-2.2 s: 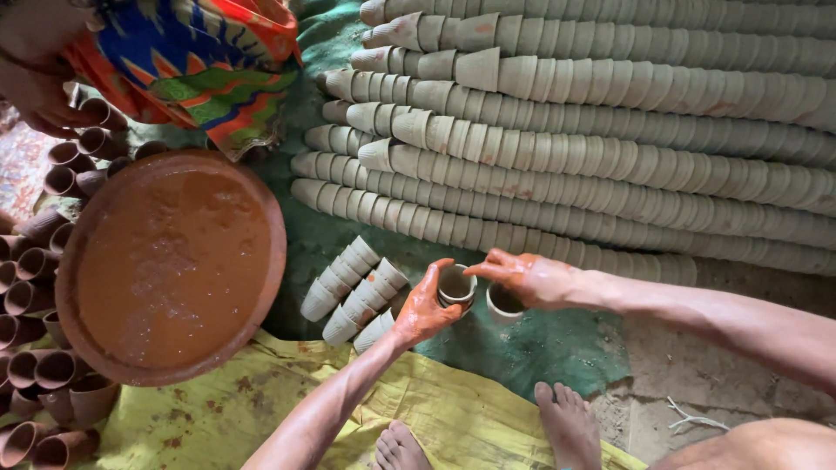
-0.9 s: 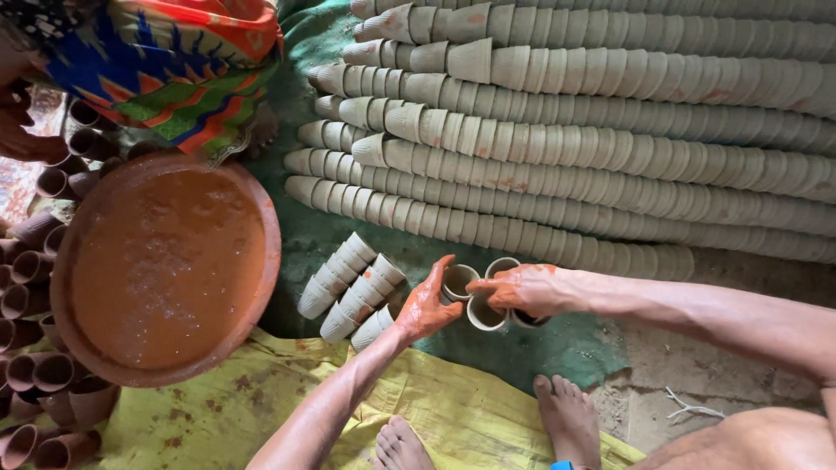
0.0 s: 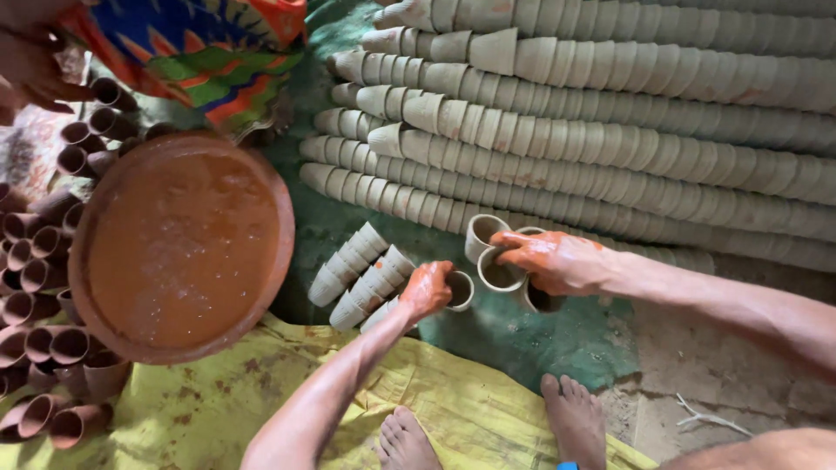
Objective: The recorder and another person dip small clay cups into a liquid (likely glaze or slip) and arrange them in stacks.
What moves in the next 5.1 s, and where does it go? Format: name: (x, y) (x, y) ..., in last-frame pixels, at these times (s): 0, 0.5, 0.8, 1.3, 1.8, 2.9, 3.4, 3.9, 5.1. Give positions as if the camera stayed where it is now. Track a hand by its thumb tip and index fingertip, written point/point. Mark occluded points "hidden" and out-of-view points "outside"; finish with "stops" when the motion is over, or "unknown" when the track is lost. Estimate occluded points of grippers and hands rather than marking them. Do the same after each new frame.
bunch of four clay cups: (515, 261) (514, 271) (514, 272) (511, 270) (515, 274) (512, 280) (514, 285) (513, 286) (507, 281)
bunch of four clay cups: (451, 290) (405, 335) (424, 290) (429, 275) (438, 289) (426, 282) (416, 279) (438, 253) (401, 307)
left hand: (445, 279)/(447, 272) (411, 322)/(412, 319) (422, 293)/(424, 290) (427, 276)/(442, 269) (441, 300)/(444, 296) (430, 276)/(432, 274) (429, 280)/(432, 270) (440, 262)/(442, 261) (421, 332)/(425, 313)
right hand: (538, 279)/(503, 266) (535, 280)/(521, 279) (532, 283)/(517, 279) (525, 283)/(512, 278) (526, 289)/(515, 284) (523, 294)/(514, 289) (521, 297)/(516, 293) (521, 296)/(514, 293) (518, 293)/(506, 295)

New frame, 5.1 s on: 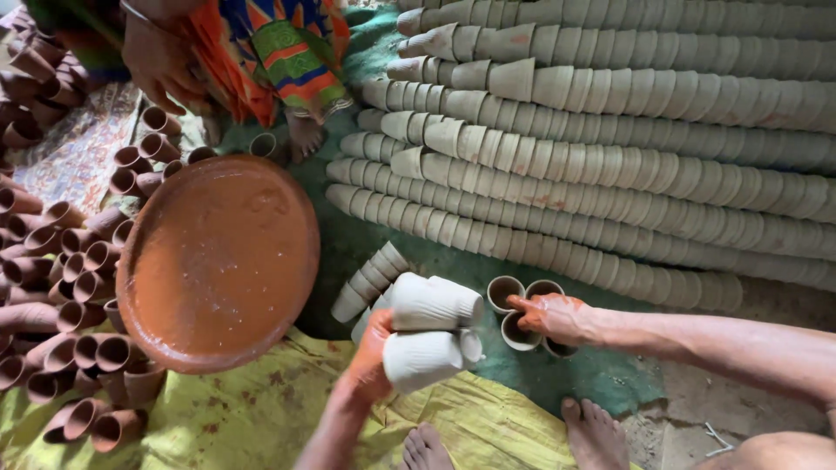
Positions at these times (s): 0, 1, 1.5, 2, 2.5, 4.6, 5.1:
bunch of four clay cups: (533, 315) (512, 320) (462, 360) (396, 395) (423, 388) hidden hidden
bunch of four clay cups: (428, 329) (368, 341) (314, 348) (162, 313) (214, 276) (239, 257) (237, 259)
left hand: (445, 355)/(451, 337) (359, 342)/(365, 319) (314, 348)/(311, 323) (174, 324)/(186, 305) (223, 284)/(229, 277) (232, 256)/(236, 250) (213, 259)/(222, 244)
right hand: (543, 328)/(531, 329) (519, 341)/(513, 328) (474, 388)/(466, 372) (426, 428)/(414, 422) (459, 413)/(456, 413) unknown

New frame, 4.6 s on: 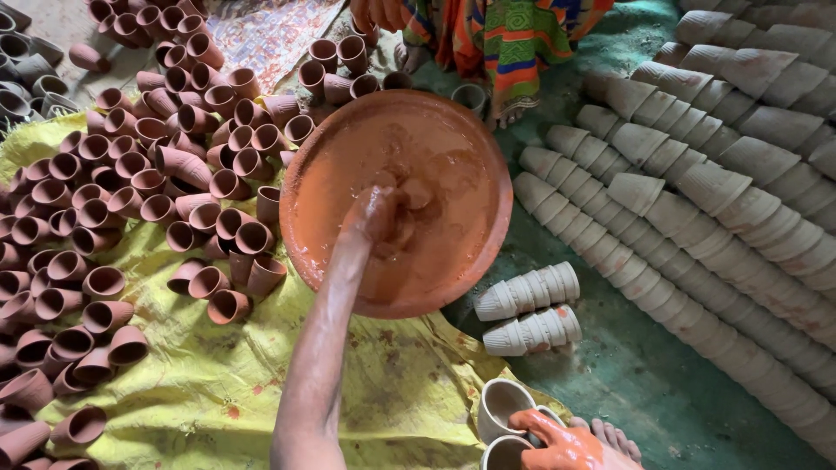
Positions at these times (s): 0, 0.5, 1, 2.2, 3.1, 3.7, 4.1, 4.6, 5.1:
bunch of four clay cups: hidden hidden (519, 434) (515, 429) (515, 421) (516, 422) (517, 426) (550, 417) (634, 360)
bunch of four clay cups: (402, 209) (398, 209) (402, 178) (408, 158) (355, 131) (363, 134) (355, 138) (388, 180) (379, 165)
left hand: (398, 206)/(402, 202) (380, 200)/(391, 190) (381, 161)/(397, 150) (397, 191)/(409, 162) (371, 269)/(379, 247) (339, 289)/(348, 269) (356, 177)/(366, 159) (361, 169)/(372, 155) (361, 164)/(365, 141)

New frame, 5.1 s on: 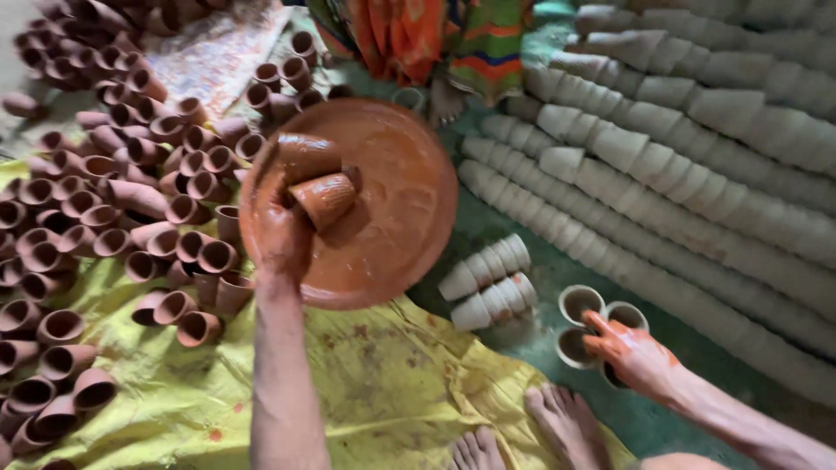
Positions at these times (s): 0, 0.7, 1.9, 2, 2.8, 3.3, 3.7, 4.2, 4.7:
bunch of four clay cups: (601, 334) (605, 329) (383, 198) (382, 197) (374, 199) (370, 206) (372, 212) (378, 210) (370, 207)
bunch of four clay cups: (317, 179) (269, 180) (279, 166) (277, 163) (274, 167) (278, 163) (279, 160) (276, 157) (264, 160)
left hand: (297, 180)/(298, 156) (250, 193)/(244, 175) (274, 182)/(270, 157) (272, 183)/(267, 154) (272, 186)/(259, 151) (275, 174)/(269, 151) (278, 170)/(267, 147) (276, 172)/(269, 149) (265, 178)/(253, 142)
right hand: (610, 362)/(589, 350) (621, 359)/(590, 340) (390, 212)/(386, 213) (382, 213)/(381, 214) (384, 216)/(372, 214) (378, 217)/(374, 219) (381, 218)/(378, 215) (379, 215)/(368, 205) (372, 199)/(359, 199)

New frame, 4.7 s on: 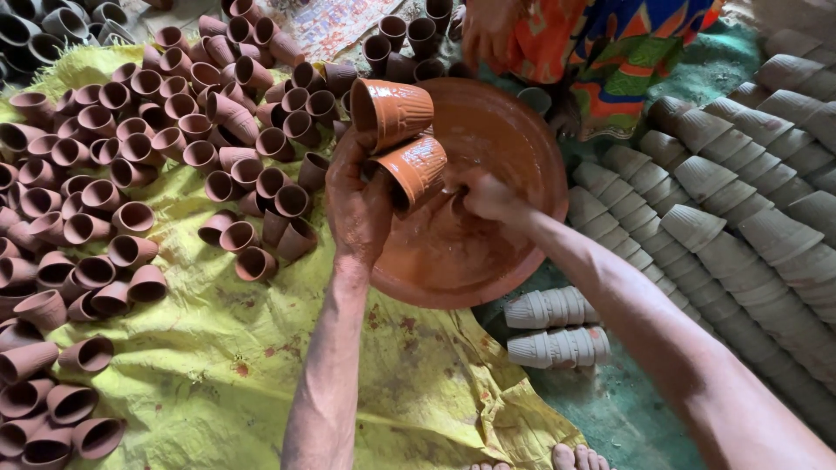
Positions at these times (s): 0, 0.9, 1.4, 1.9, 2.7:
bunch of four clay cups: (451, 206) (454, 181) (441, 159) (459, 126) (458, 127)
bunch of four clay cups: (400, 141) (396, 137) (352, 144) (360, 160) (366, 154)
left hand: (393, 159)/(396, 121) (387, 154)/(387, 116) (354, 156)/(350, 132) (346, 168)/(348, 151) (350, 161)/(355, 143)
right hand: (456, 199)/(443, 195) (475, 146)/(445, 152) (481, 142)/(459, 141) (490, 123)/(459, 127) (495, 118)/(463, 120)

